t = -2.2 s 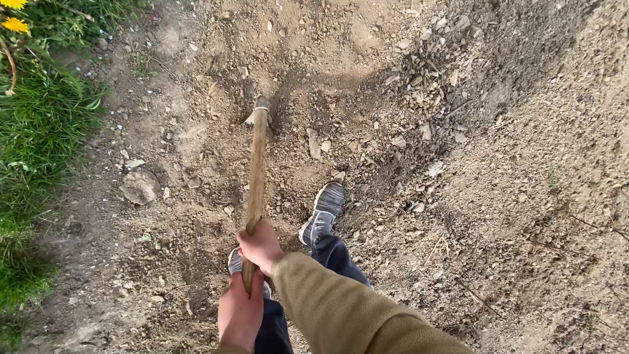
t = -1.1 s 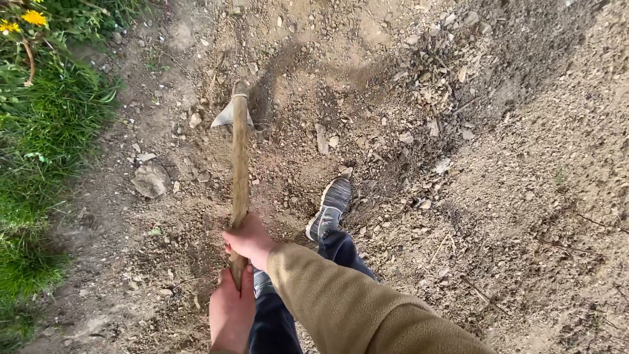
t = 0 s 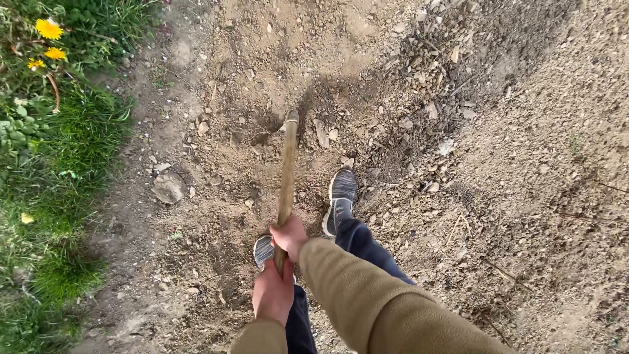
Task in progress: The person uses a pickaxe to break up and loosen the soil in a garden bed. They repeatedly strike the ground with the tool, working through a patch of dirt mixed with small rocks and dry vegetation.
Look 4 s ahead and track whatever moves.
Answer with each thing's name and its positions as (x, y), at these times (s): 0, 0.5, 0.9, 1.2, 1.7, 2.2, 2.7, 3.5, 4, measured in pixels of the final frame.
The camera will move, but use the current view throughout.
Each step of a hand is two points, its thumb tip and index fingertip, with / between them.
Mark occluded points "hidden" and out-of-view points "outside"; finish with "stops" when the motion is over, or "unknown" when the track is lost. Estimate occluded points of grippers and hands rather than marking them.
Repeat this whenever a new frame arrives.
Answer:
wooden-handled pickaxe (hoe): (287, 179) (345, 105) (324, 162) (328, 177) (377, 98) (334, 173) (369, 121) (318, 183) (315, 133)
left hand: (288, 259)/(282, 272) (338, 182)/(332, 194) (328, 234)/(313, 242) (326, 258)/(315, 268) (370, 169)/(357, 180) (331, 254)/(325, 265) (358, 202)/(349, 214) (323, 263)/(312, 275) (313, 211)/(305, 220)
right hand: (270, 228)/(274, 227) (323, 152)/(325, 152) (304, 209)/(305, 209) (308, 229)/(308, 232) (350, 140)/(349, 143) (316, 223)/(320, 219) (343, 172)/(348, 168) (303, 233)/(306, 233) (292, 178)/(293, 183)

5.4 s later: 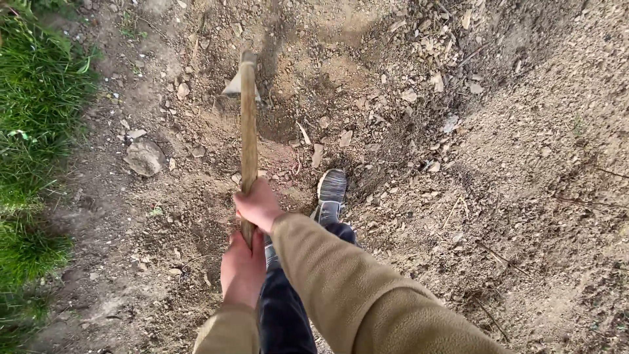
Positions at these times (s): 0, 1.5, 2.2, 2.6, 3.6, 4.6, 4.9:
wooden-handled pickaxe (hoe): (249, 143) (330, 132) (383, 71) (337, 114) (302, 133) (339, 141) (333, 148)
left hand: (257, 229)/(251, 246) (343, 201)/(336, 219) (385, 157)/(365, 168) (333, 193)/(316, 204) (288, 230)/(284, 237) (321, 230)/(303, 236) (319, 227)/(303, 232)
right hand: (238, 200)/(239, 194) (316, 181)/(319, 179) (355, 119)/(355, 125) (307, 160)/(308, 166) (272, 184)/(275, 184) (307, 190)/(305, 195) (302, 189)/(301, 193)

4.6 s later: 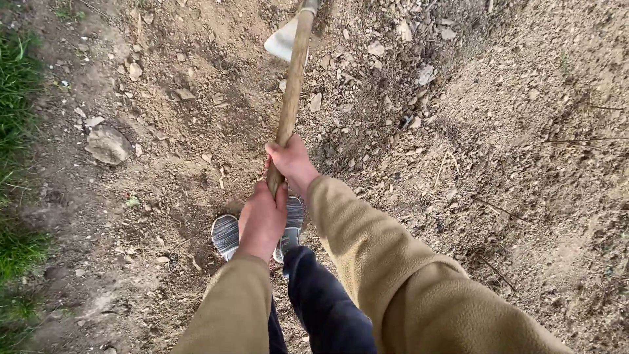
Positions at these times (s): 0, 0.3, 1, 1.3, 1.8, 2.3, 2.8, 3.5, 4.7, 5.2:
wooden-handled pickaxe (hoe): (292, 90) (294, 105) (291, 138) (276, 99) (254, 161) (229, 115) (224, 188) (181, 104) (228, 153) (261, 147)
left hand: (287, 185)/(273, 196) (289, 186)/(276, 196) (277, 228)/(270, 240) (264, 186)/(255, 199) (252, 252)/(248, 265) (228, 218)/(221, 228) (225, 281)/(218, 296) (199, 210)/(188, 223) (244, 243)/(239, 259) (270, 218)/(258, 232)
right hand: (267, 147)/(267, 152) (270, 153)/(270, 157) (267, 192)/(275, 186) (250, 151)/(257, 149) (237, 218)/(246, 211) (209, 177)/(219, 171) (208, 247)/(218, 238) (173, 165)/(181, 165) (222, 210)/(225, 207) (251, 190)/(252, 199)

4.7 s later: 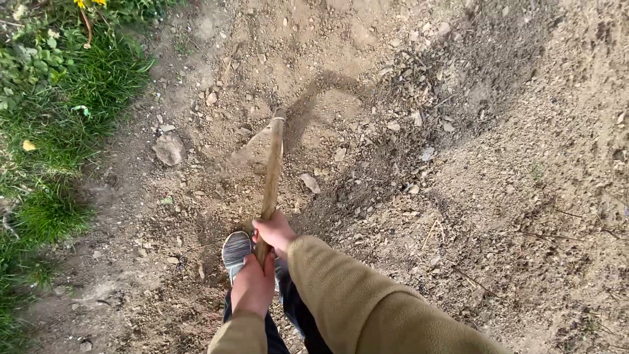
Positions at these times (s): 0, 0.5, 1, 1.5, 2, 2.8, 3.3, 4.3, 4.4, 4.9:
wooden-handled pickaxe (hoe): (272, 179) (295, 181) (299, 194) (326, 167) (251, 224) (253, 188) (225, 240) (236, 266) (236, 264) (297, 201)
left hand: (270, 255)/(260, 269) (292, 240)/(277, 250) (297, 251)/(289, 265) (305, 236)/(296, 246) (235, 305)/(224, 316) (239, 263)/(224, 270) (218, 326)/(204, 338) (206, 340)/outside (205, 339)/(192, 352) (280, 275)/(266, 283)
right hand: (254, 224)/(256, 223) (277, 214)/(276, 221) (282, 225)/(280, 228) (299, 203)/(299, 203) (225, 267)/(227, 268) (228, 221)/(233, 222) (202, 283)/(204, 288) (208, 302)/(205, 302) (205, 300)/(204, 300) (267, 236)/(267, 238)

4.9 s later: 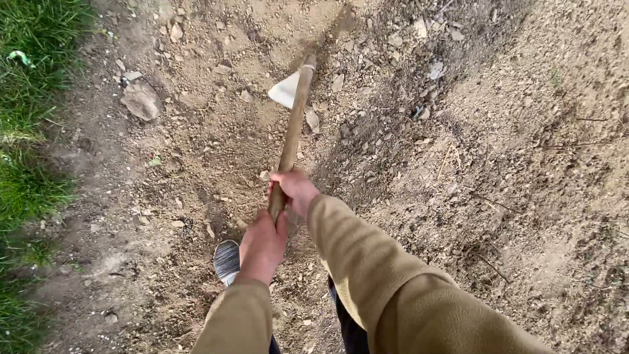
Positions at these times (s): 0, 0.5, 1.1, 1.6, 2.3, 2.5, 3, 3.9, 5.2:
wooden-handled pickaxe (hoe): (294, 133) (314, 140) (347, 117) (338, 149) (346, 139) (341, 114) (330, 136) (316, 192) (292, 207)
left hand: (289, 213)/(276, 226) (323, 213)/(313, 226) (349, 196)/(337, 206) (342, 214)/(328, 224) (352, 206)/(341, 220) (355, 181)/(339, 191) (353, 194)/(331, 203) (325, 264)/(317, 277) (303, 289)/(293, 295)
right hand: (267, 179)/(268, 181) (301, 185)/(303, 190) (325, 158)/(325, 162) (315, 184)/(317, 188) (329, 172)/(328, 176) (326, 151)/(325, 157) (319, 169)/(319, 174) (302, 232)/(304, 230) (283, 253)/(282, 256)

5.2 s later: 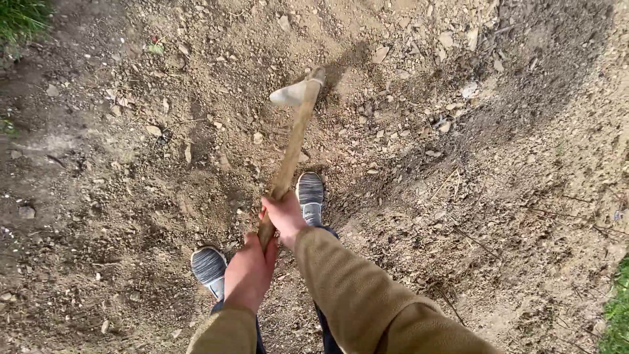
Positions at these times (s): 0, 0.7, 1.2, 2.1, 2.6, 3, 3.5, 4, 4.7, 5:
wooden-handled pickaxe (hoe): (293, 152) (261, 142) (270, 145) (227, 173) (229, 74) (204, 114) (187, 154) (181, 124) (198, 167) (223, 114)
left hand: (274, 243)/(260, 249) (254, 233)/(236, 241) (265, 241)/(252, 251) (239, 268)/(223, 278) (231, 171)/(213, 181) (205, 210)/(191, 223) (209, 257)/(201, 269) (190, 212)/(187, 226) (222, 272)/(214, 286) (229, 208)/(225, 220)
right hand: (265, 200)/(262, 202) (239, 190)/(239, 195) (247, 201)/(254, 199) (211, 228)/(223, 223) (203, 116)/(212, 120) (187, 172)/(193, 172) (177, 221)/(185, 215) (173, 176)/(176, 176) (189, 238)/(197, 223) (211, 172)/(214, 172)

